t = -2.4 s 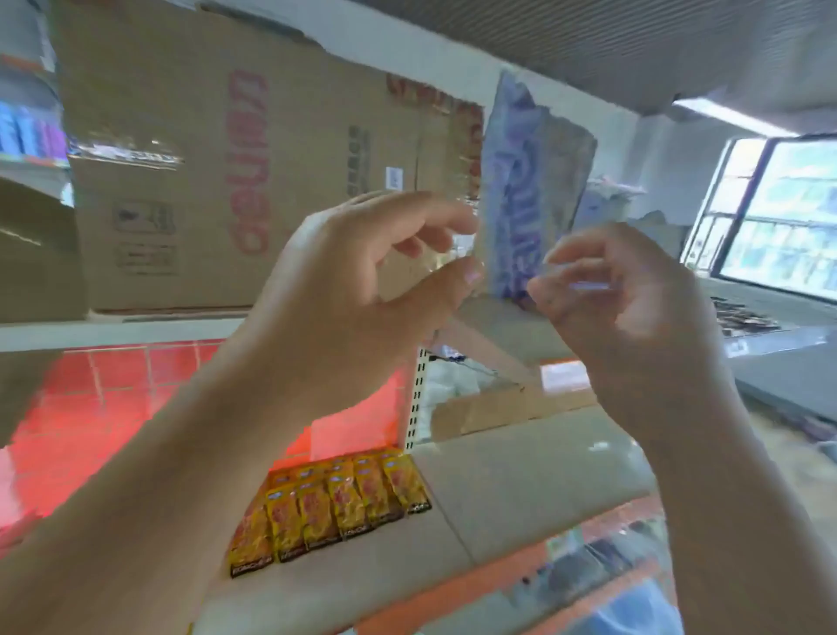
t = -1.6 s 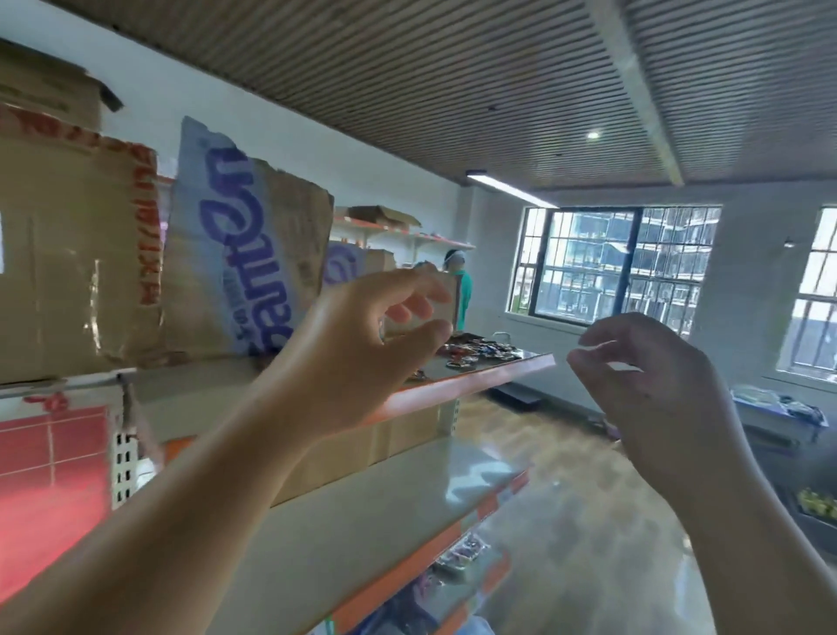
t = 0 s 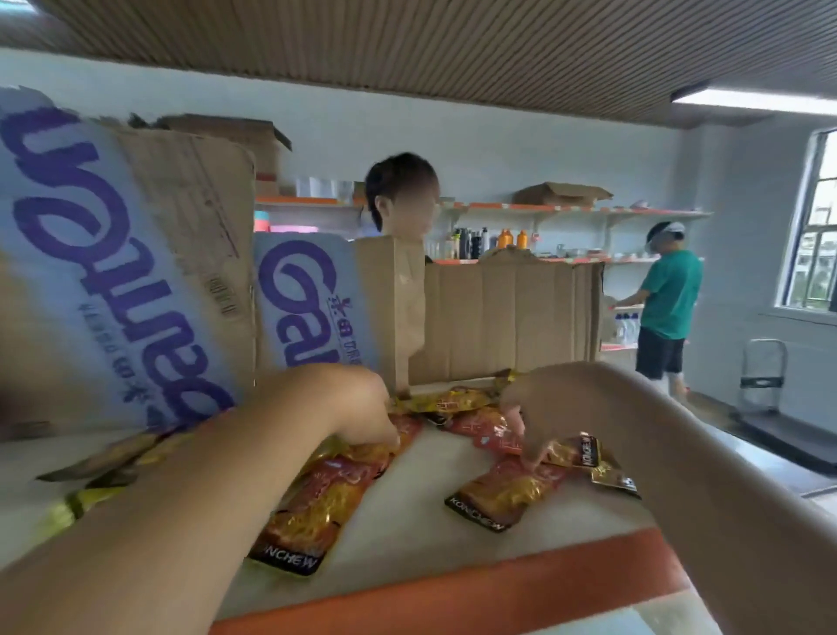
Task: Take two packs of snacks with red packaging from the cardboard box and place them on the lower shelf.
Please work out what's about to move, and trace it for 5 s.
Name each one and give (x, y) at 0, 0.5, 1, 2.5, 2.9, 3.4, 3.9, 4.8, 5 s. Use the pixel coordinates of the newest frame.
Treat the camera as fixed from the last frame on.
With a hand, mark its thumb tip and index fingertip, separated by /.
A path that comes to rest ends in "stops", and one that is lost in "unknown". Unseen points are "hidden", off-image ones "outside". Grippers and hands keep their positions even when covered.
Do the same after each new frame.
red snack packet: hidden (385, 423) (397, 334) (360, 445) (377, 378) (98, 396) hidden hidden hidden
red snack packet: (481, 426) (458, 442) (433, 461) (439, 463) (462, 377) (363, 337) hidden hidden hidden
left hand: (402, 437)/(378, 429) (418, 426)/(387, 416) (397, 348)/(376, 338) (377, 465)/(351, 439) (359, 424)/(330, 382) (171, 447)/(111, 380) unknown

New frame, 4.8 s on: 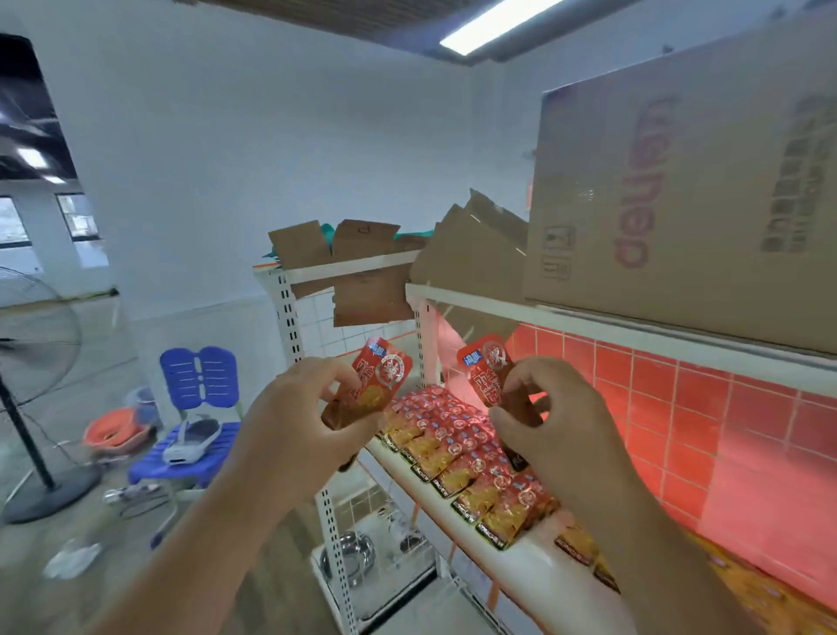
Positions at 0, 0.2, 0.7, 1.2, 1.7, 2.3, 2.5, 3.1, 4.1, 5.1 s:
red snack packet: (369, 386) (379, 357) (378, 357) (372, 378) (372, 397) (376, 408) (378, 407) (380, 407) (342, 384) hidden
red snack packet: (494, 386) (466, 353) (437, 357) (397, 387) (379, 408) (377, 416) (381, 422) (381, 420) (356, 385) hidden
left hand: (391, 420)/(365, 383) (394, 381)/(374, 360) (389, 371)/(378, 354) (383, 388)/(378, 375) (379, 405)/(375, 401) (381, 415)/(380, 407) (384, 415)/(382, 406) (385, 413)/(381, 406) (390, 342)/(397, 333) unknown
right hand: (492, 413)/(508, 404) (464, 376)/(474, 363) (437, 377)/(443, 363) (397, 397)/(409, 394) (383, 410)/(400, 411) (388, 417)/(395, 417) (398, 418)/(405, 424) (399, 418)/(409, 420) (405, 352)/(415, 352) unknown

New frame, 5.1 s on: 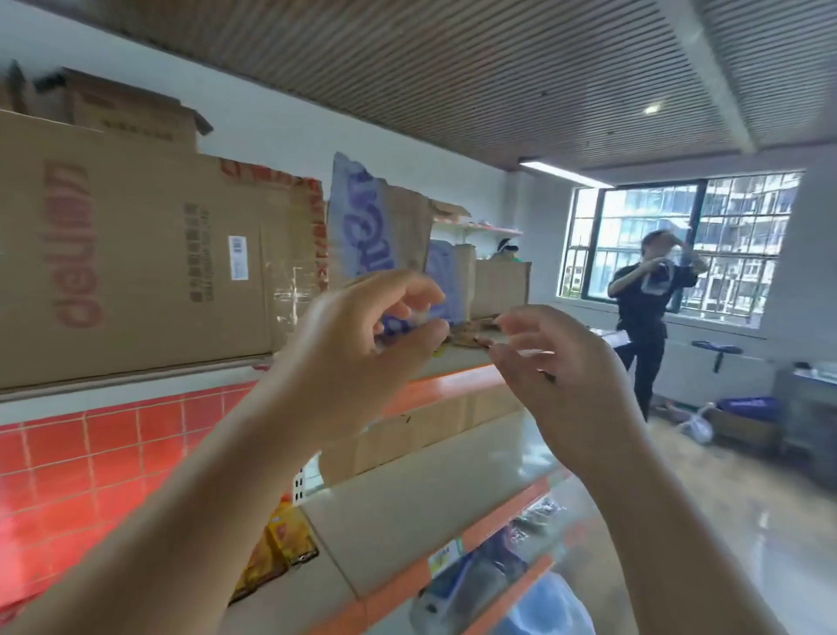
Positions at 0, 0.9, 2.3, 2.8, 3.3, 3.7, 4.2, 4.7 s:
red snack packet: hidden hidden hidden hidden hidden (530, 288) (528, 289) (483, 315)
red snack packet: hidden (503, 325) hidden hidden hidden (538, 287) (530, 281) (452, 296)
left hand: (439, 325)/(447, 307) (507, 282)/(506, 277) unknown
right hand: (495, 346)/(493, 325) (535, 283)/(535, 275) unknown

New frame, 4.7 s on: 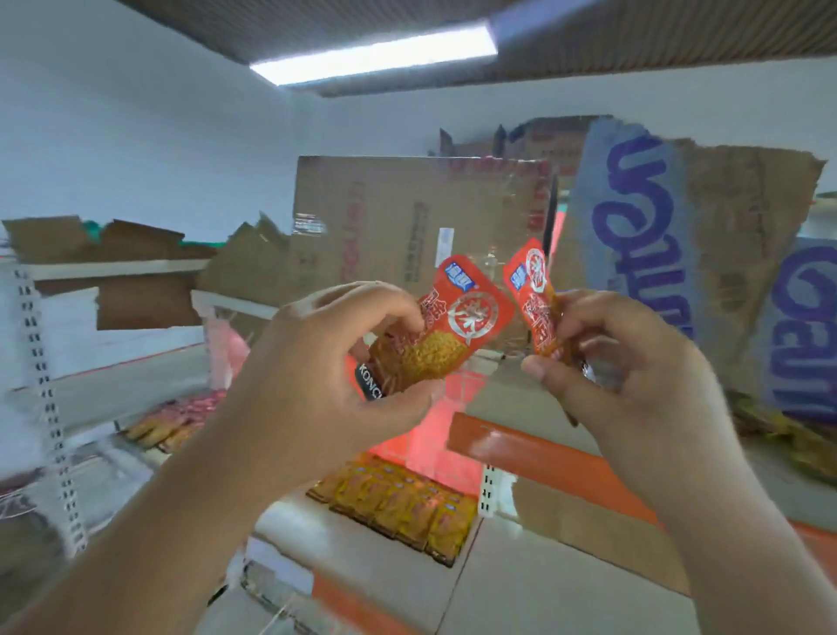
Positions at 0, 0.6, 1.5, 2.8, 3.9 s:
red snack packet: (432, 334) outside (155, 338) (177, 428) (179, 440)
red snack packet: (543, 314) (174, 326) (223, 358) (202, 459) (204, 465)
left hand: (438, 389)/(423, 335) outside (165, 352)/(159, 324) (184, 432)/(193, 415) (190, 433)/(199, 422)
right hand: (531, 370)/(559, 337) (108, 364)/(124, 341) (193, 362)/(206, 347) (170, 431)/(204, 428) (186, 437)/(213, 430)

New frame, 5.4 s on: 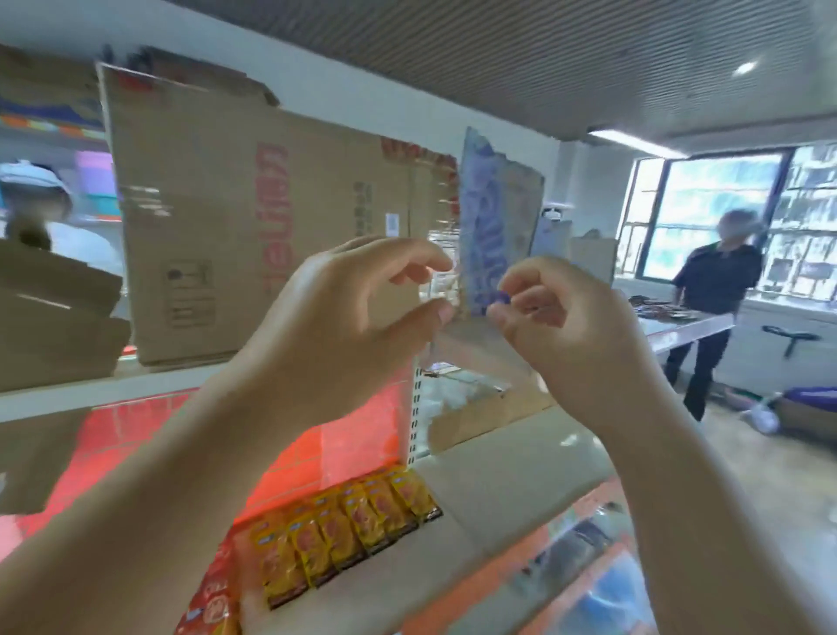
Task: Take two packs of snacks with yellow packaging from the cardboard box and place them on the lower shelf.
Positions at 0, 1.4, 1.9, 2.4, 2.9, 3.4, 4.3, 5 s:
yellow snack packet: hidden hidden (606, 292) (566, 306) (571, 309) (587, 274) (664, 245) (620, 375)
yellow snack packet: hidden (592, 317) (592, 317) (582, 325) (599, 317) (602, 275) (669, 244) (617, 342)
left hand: (443, 306)/(450, 267) (620, 257)/(623, 251) (604, 262)/(596, 257) (565, 310)/(558, 308) (569, 320)/(559, 308) (585, 288)/(567, 276) (630, 262)/(616, 237) (593, 404)/(561, 358)
right hand: (493, 308)/(499, 295) (657, 265)/(661, 263) (606, 280)/(614, 279) (574, 319)/(582, 312) (583, 318)/(590, 313) (590, 283)/(596, 277) (633, 251)/(635, 243) (557, 367)/(567, 352)

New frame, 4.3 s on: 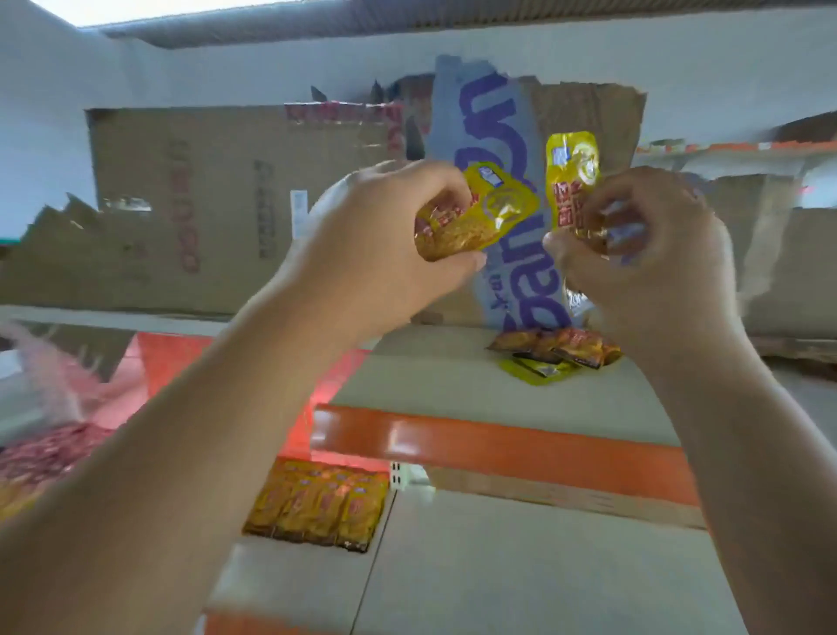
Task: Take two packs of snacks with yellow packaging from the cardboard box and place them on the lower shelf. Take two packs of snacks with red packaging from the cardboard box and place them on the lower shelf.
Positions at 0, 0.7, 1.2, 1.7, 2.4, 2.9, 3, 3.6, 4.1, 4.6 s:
yellow snack packet: (473, 213) outside (49, 463) (200, 485) (206, 491) (200, 485) (203, 486) (196, 485) (119, 466) hidden
yellow snack packet: (575, 209) outside (119, 447) (228, 489) (228, 503) (225, 503) (226, 501) (211, 501) (142, 466) hidden
left hand: (483, 256)/(465, 202) outside (85, 484)/(69, 435) (214, 491)/(201, 454) (220, 497)/(214, 463) (205, 488)/(216, 476) (205, 494)/(217, 473) (208, 496)/(219, 476) (178, 399)/(198, 378) (162, 312)/(186, 286)
right hand: (551, 232)/(582, 215) (54, 392)/(64, 375) (134, 462)/(155, 446) (224, 497)/(238, 486) (224, 505)/(251, 497) (234, 508)/(251, 502) (233, 507)/(252, 501) (234, 496)/(245, 494) (213, 386)/(216, 378) (196, 314)/(206, 304)

